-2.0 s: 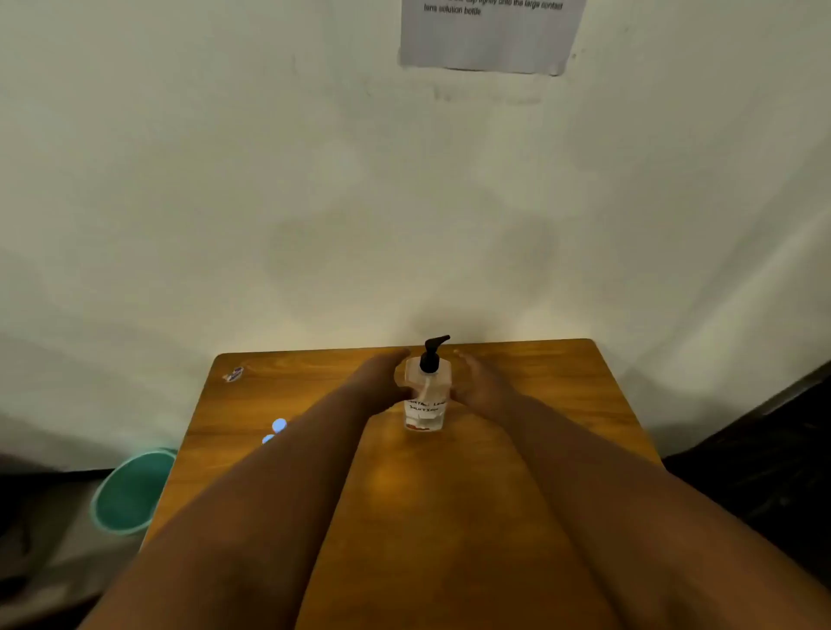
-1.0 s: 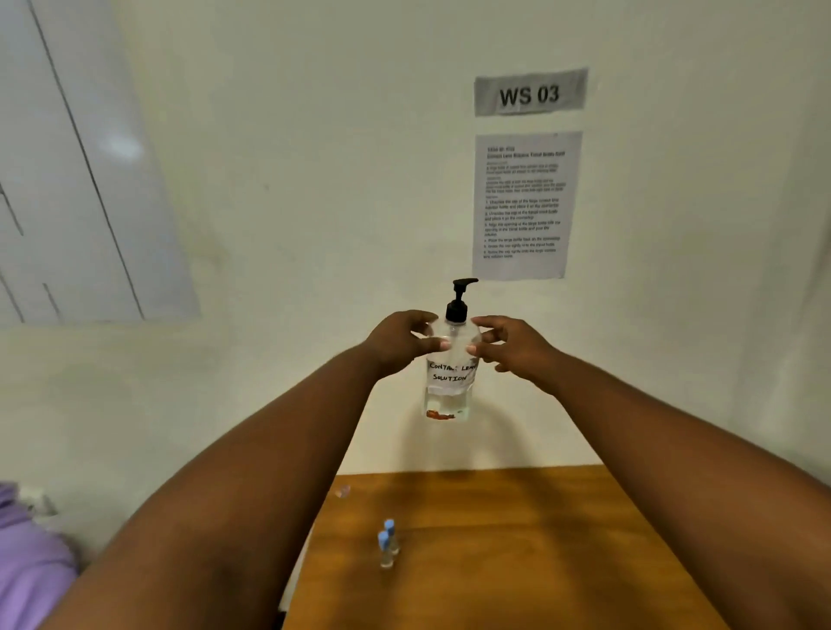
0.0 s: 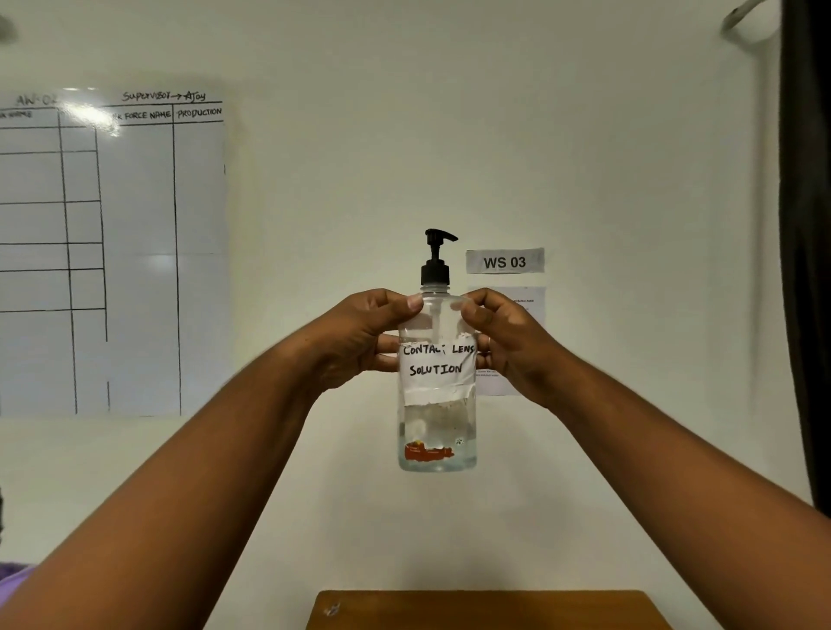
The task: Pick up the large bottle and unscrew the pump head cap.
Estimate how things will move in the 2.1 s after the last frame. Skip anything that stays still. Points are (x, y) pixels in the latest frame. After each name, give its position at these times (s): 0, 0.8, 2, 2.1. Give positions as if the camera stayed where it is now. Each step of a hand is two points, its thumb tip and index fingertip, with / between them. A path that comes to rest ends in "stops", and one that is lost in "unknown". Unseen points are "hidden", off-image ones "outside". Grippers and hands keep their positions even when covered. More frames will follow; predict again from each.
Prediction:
large clear labeled solution bottle: (438, 382) (477, 407) (445, 408) (446, 407)
black pump head with dip tube: (435, 265) (478, 297) (445, 297) (449, 297)
left hand: (422, 301)/(419, 312) (485, 327)/(495, 336) (453, 336)/(476, 349) (454, 338)/(472, 348)
right hand: (458, 303)/(452, 308) (458, 304)/(468, 318) (460, 308)/(470, 289) (465, 300)/(463, 291)

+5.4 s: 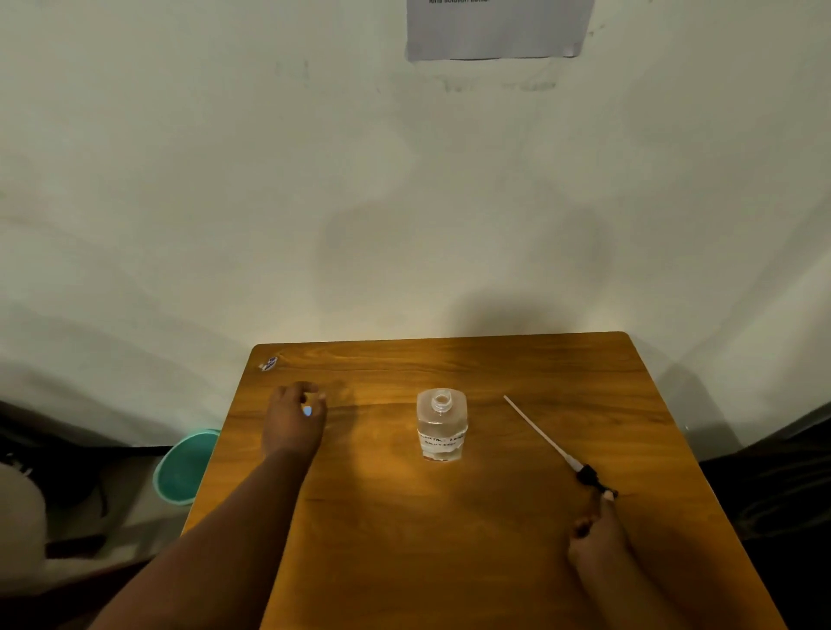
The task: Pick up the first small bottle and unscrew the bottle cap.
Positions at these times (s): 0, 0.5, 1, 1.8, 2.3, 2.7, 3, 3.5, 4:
small clear travel bottle: (305, 442) (305, 442) (272, 415) hidden hidden hidden hidden hidden hidden
small blue bottle cap: (296, 430) (296, 430) (249, 401) hidden hidden hidden hidden hidden hidden

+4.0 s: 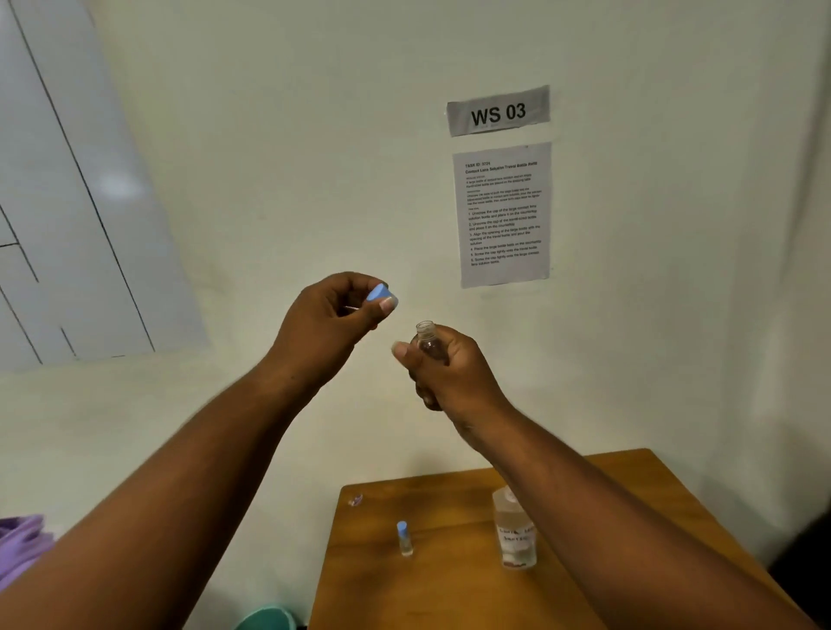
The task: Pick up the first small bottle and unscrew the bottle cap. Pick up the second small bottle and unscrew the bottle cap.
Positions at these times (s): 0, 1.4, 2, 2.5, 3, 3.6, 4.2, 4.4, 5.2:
small clear travel bottle: (430, 348) (616, 600) stops
small blue bottle cap: (380, 296) (391, 622) stops
small clear travel bottle: (405, 546) (405, 546) (405, 546) (422, 521) (361, 408) (375, 388) (406, 382) (446, 385) outside
small blue bottle cap: (403, 529) (403, 529) (408, 508) (414, 485) (350, 359) (355, 338) (368, 324) (367, 359) outside
left hand: (392, 297)/(389, 292) (410, 611)/(366, 585) unknown
right hand: (397, 343)/(417, 361) (594, 624)/(634, 594) outside (453, 542)/(444, 507) (337, 381)/(319, 371) (341, 364)/(323, 347) (382, 383)/(375, 377) (426, 386)/(421, 379) outside

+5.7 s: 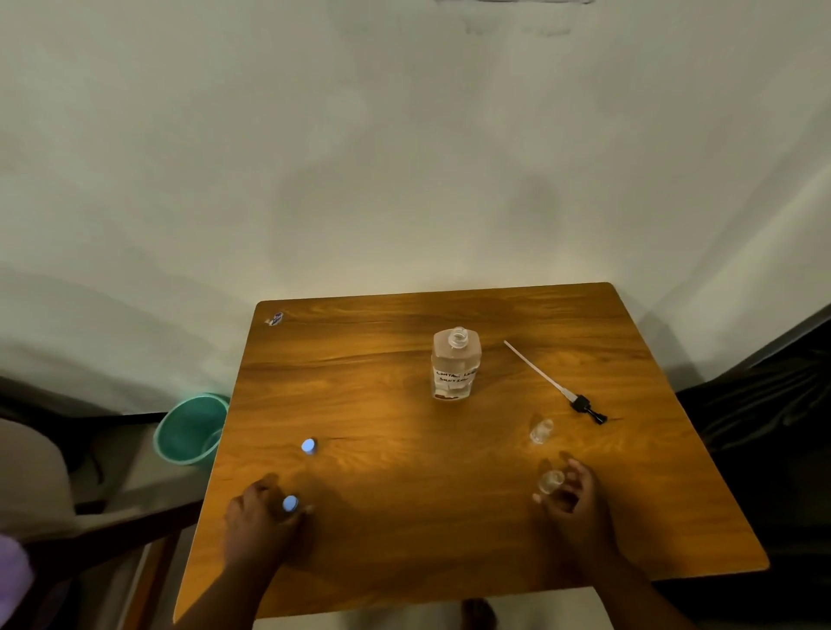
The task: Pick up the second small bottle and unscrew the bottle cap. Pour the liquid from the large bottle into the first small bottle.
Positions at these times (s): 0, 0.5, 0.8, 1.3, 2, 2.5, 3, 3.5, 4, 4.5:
large clear labeled solution bottle: (454, 365) (454, 365) (457, 366) (488, 367) (624, 367) (653, 389) (624, 413) (590, 324) (160, 107) hidden
small clear travel bottle: (551, 483) (553, 482) (553, 482) (553, 482) (553, 482) (556, 480) (561, 436) (517, 257) hidden hidden
left hand: (308, 511)/(269, 492) (402, 418)/(388, 386) (457, 373)/(431, 326) (487, 372)/(486, 331) (524, 454)/(527, 438) (546, 492)/(552, 466) (572, 434)/(567, 416) (527, 263)/(533, 231) unknown
right hand: (534, 507)/(564, 470) (587, 463)/(605, 456) (594, 450)/(607, 442) (512, 377)/(534, 321) (631, 373)/(664, 322) (653, 390)/(697, 346) (619, 421)/(662, 367) (575, 329)/(622, 252) unknown

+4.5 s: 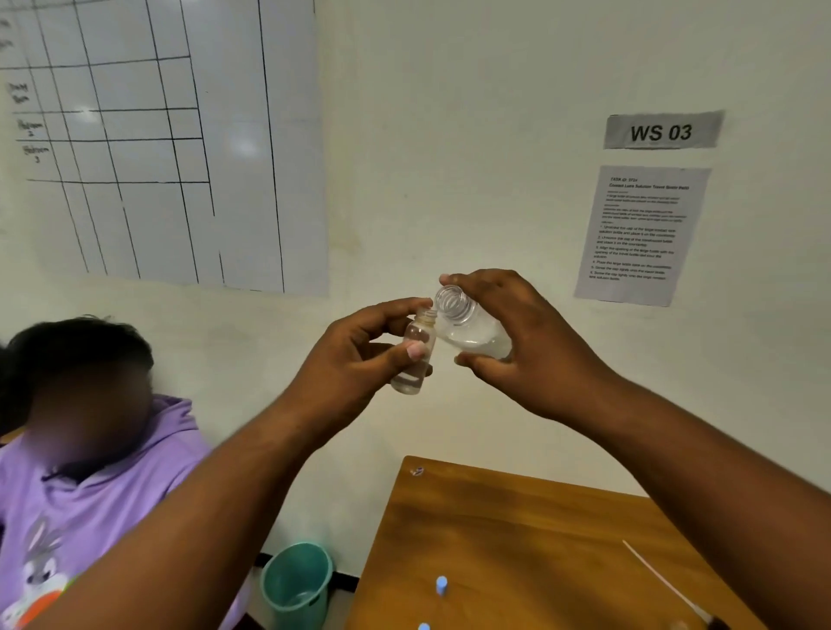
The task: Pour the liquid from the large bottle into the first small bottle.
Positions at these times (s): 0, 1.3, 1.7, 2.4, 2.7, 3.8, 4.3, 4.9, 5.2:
large clear labeled solution bottle: (476, 326) (643, 283) (637, 261) (647, 257) (648, 256) (637, 250) stops
small clear travel bottle: (414, 355) (565, 328) (558, 315) (557, 316) (557, 317) stops
left hand: (423, 344)/(430, 302) (558, 307)/(578, 273) (550, 297)/(569, 266) (551, 298)/(566, 268) (550, 300)/(564, 270) (542, 301)/(555, 272) (540, 303)/(551, 275) (543, 301)/(557, 272) (543, 300)/(557, 270)
right hand: (457, 360)/(449, 276) (608, 316)/(585, 240) (609, 293)/(577, 232) (612, 286)/(574, 233) (611, 287)/(572, 234) (602, 284)/(562, 238) stops

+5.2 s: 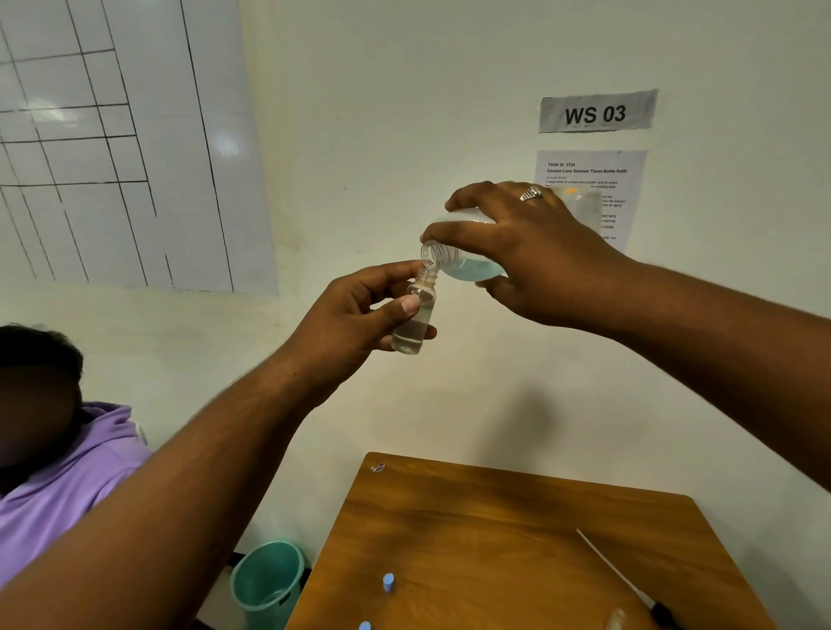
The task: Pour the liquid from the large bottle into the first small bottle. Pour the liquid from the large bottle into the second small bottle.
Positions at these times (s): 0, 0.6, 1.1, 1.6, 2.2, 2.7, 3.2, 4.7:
large clear labeled solution bottle: (500, 239) (499, 243) (481, 308) (498, 474) (531, 539) (536, 555) (537, 556) (533, 494)
small clear travel bottle: (615, 620) (615, 620) (615, 620) (615, 620) (615, 620) hidden hidden (604, 530)
small clear travel bottle: (414, 313) (411, 317) (433, 336) (453, 446) (445, 534) (450, 544) (450, 551) (472, 552)
left hand: (412, 295)/(428, 263) (408, 298)/(422, 263) (428, 329)/(438, 304) (450, 453)/(450, 431) (435, 556)/(444, 552) (450, 568)/(453, 555) (452, 579)/(450, 553) (540, 494)/(520, 453)
right hand: (485, 273)/(432, 227) (483, 280)/(431, 229) (472, 344)/(456, 276) (491, 468)/(499, 413) (528, 539)/(542, 503) (534, 562)/(547, 518) (535, 568)/(552, 516) (593, 525)/(595, 518)

